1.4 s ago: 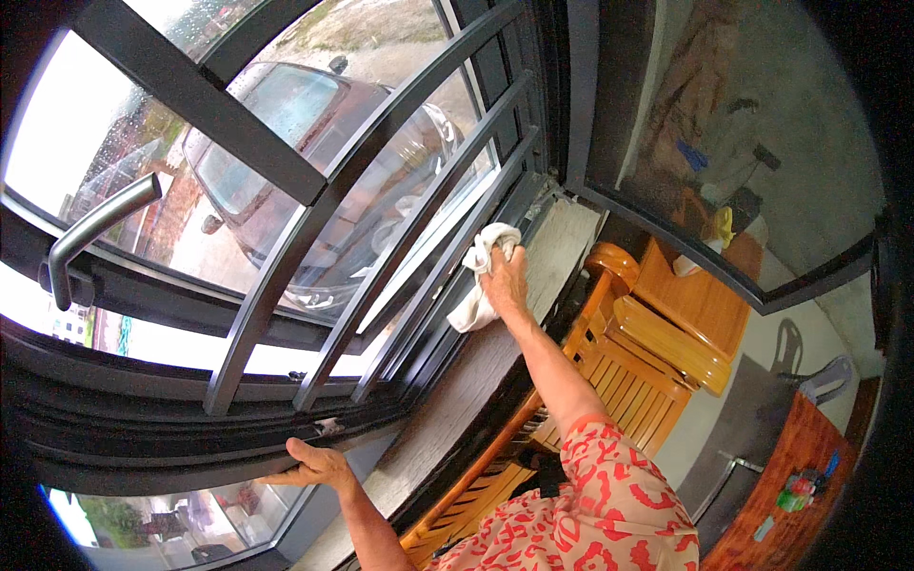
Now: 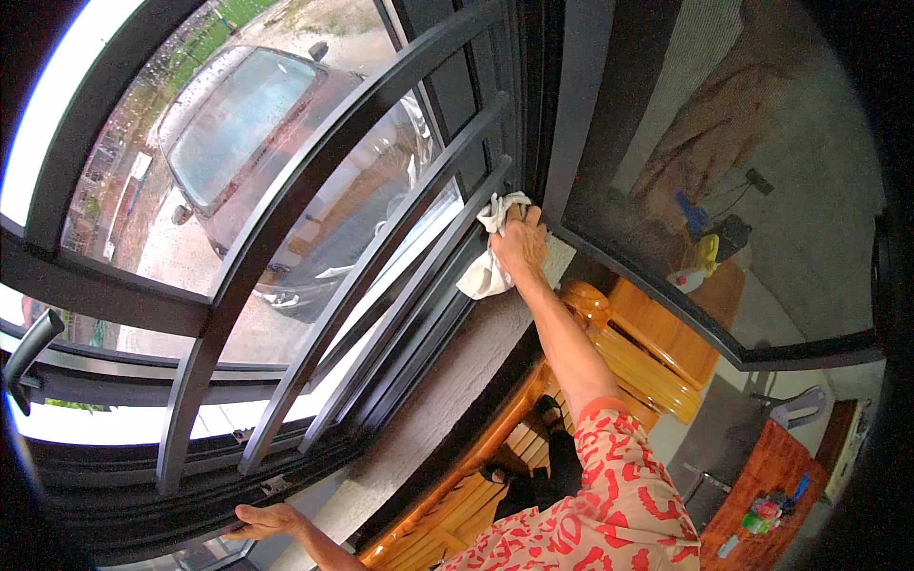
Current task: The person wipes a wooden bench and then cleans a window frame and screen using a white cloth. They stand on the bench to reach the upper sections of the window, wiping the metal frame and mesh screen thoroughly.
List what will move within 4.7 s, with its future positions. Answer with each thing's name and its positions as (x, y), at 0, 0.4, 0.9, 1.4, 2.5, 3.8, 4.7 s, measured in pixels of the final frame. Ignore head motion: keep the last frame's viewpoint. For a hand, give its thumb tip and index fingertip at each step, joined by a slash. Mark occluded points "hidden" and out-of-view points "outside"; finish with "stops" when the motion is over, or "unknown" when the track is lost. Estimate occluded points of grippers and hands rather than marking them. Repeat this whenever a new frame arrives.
white cloth: (494, 243) (489, 248) (483, 257) (466, 251) (441, 282) (452, 274) (454, 275)
left hand: (226, 506)/(212, 521) (228, 502)/(210, 517) (232, 495)/(211, 506) (232, 498)/(210, 513) (235, 491)/(211, 502) (238, 492)/(210, 509) (243, 489)/(219, 506)
right hand: (495, 233)/(515, 210) (487, 249)/(490, 230) (479, 266)/(477, 240) (465, 284)/(478, 252) (432, 307)/(455, 268) (443, 296)/(459, 266) (473, 274)/(459, 253)

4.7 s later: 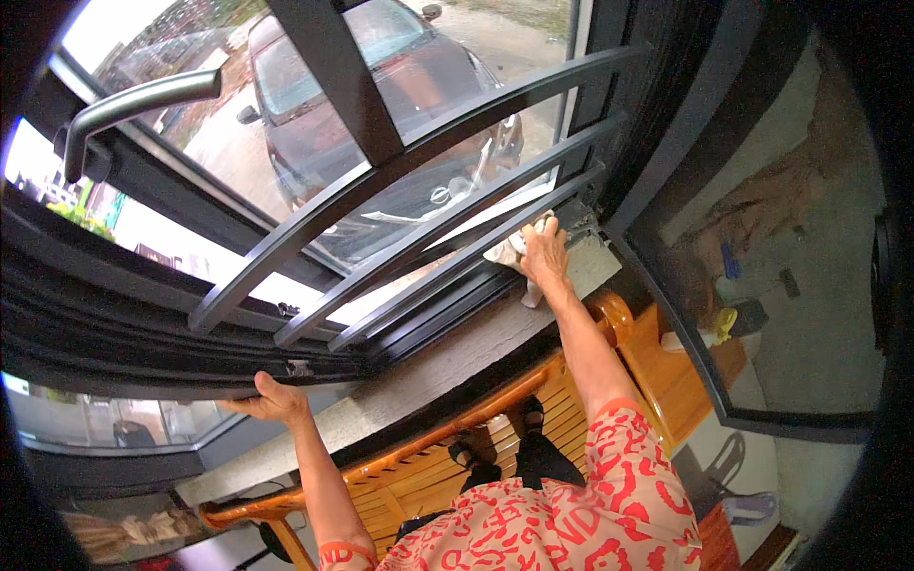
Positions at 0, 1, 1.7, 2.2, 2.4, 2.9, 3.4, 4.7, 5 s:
white cloth: (514, 250) (375, 352) (452, 302) (521, 253) (476, 287) (390, 337) (385, 348) (227, 355) (264, 349)
left hand: (251, 372)/(213, 384) (266, 365)/(216, 379) (261, 367)/(222, 377) (260, 367)/(223, 379) (266, 361)/(223, 370) (286, 348)/(231, 358) (293, 355)/(230, 360) (264, 356)/(221, 382) (311, 331)/(258, 355)
right hand: (531, 255)/(525, 232) (380, 330)/(369, 315) (459, 284)/(453, 268) (535, 245)/(526, 229) (490, 274)/(481, 262) (397, 317)/(384, 305) (394, 350)/(387, 334) (294, 369)/(256, 325) (214, 322)/(177, 295)

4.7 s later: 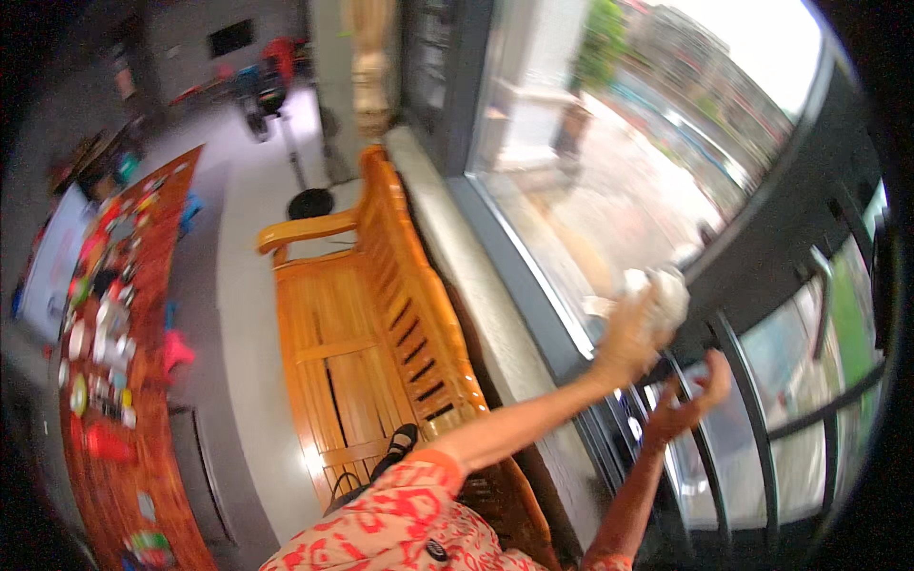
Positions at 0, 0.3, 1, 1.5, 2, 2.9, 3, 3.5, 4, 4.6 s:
white cloth: (658, 300) (638, 319) (684, 281) (639, 329) (686, 297) (637, 379) (653, 380) (720, 329) (709, 377) (683, 390)
left hand: (652, 330)/(635, 285) (642, 358)/(641, 317) (680, 332)/(684, 294) (630, 351)/(639, 324) (678, 326)/(704, 313) (618, 362)/(643, 362) (635, 376)/(655, 372) (666, 336)/(665, 270) (653, 330)/(668, 268) (653, 326)/(663, 267)
right hand: (673, 371)/(706, 352) (704, 314)/(729, 295) (703, 298)/(727, 285) (710, 314)/(725, 291) (732, 326)/(755, 308) (614, 397)/(652, 371) (628, 400)/(671, 377) (716, 347)/(729, 321) (694, 391)/(708, 375) (658, 398)/(677, 384)

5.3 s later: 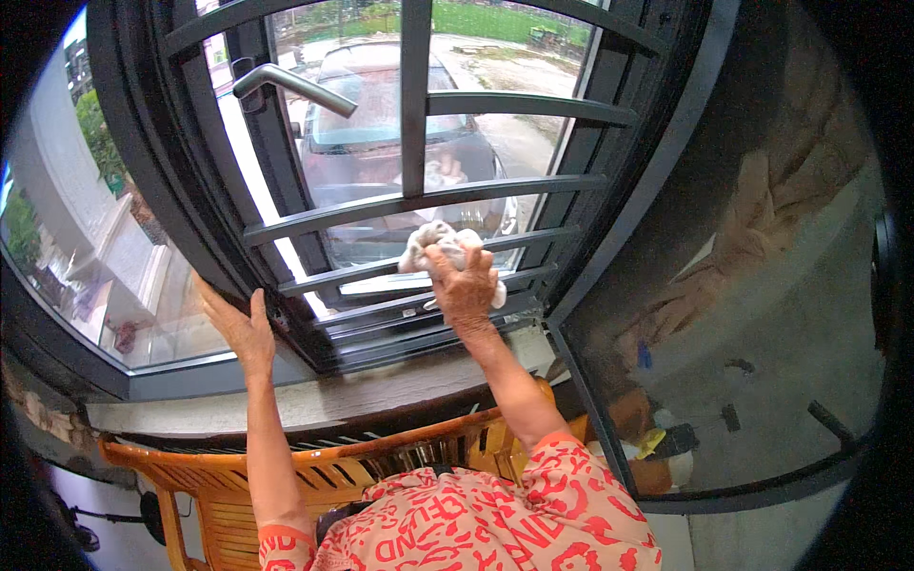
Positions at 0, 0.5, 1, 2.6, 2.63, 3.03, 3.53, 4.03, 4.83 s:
white cloth: (443, 248) (555, 236) (519, 242) (532, 251) (533, 251) (487, 279) (530, 284) (501, 290) (476, 303)
right hand: (437, 272)/(432, 248) (552, 242)/(569, 224) (512, 246)/(535, 230) (551, 233)/(556, 229) (554, 232)/(558, 228) (509, 263)/(511, 257) (538, 278)/(558, 260) (510, 285)/(525, 264) (477, 294)/(474, 278)

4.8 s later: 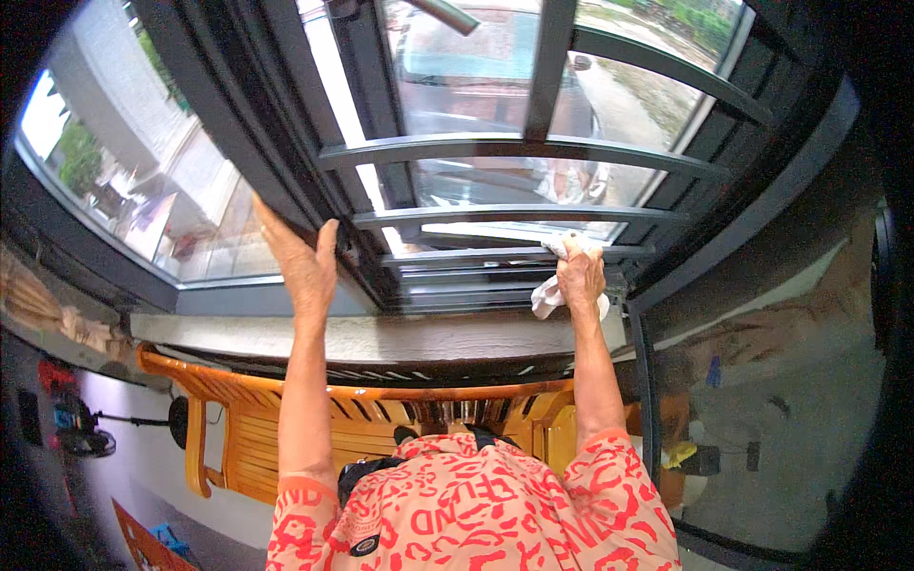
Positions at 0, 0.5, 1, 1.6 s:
white cloth: (563, 268) (467, 257) (474, 257) (481, 269)
left hand: (331, 223)/(256, 198) (335, 262)/(303, 233) (331, 263)/(304, 239) (331, 271)/(308, 243)
right hand: (565, 259)/(565, 240) (460, 268)/(454, 249) (468, 269)/(468, 249) (477, 266)/(481, 251)

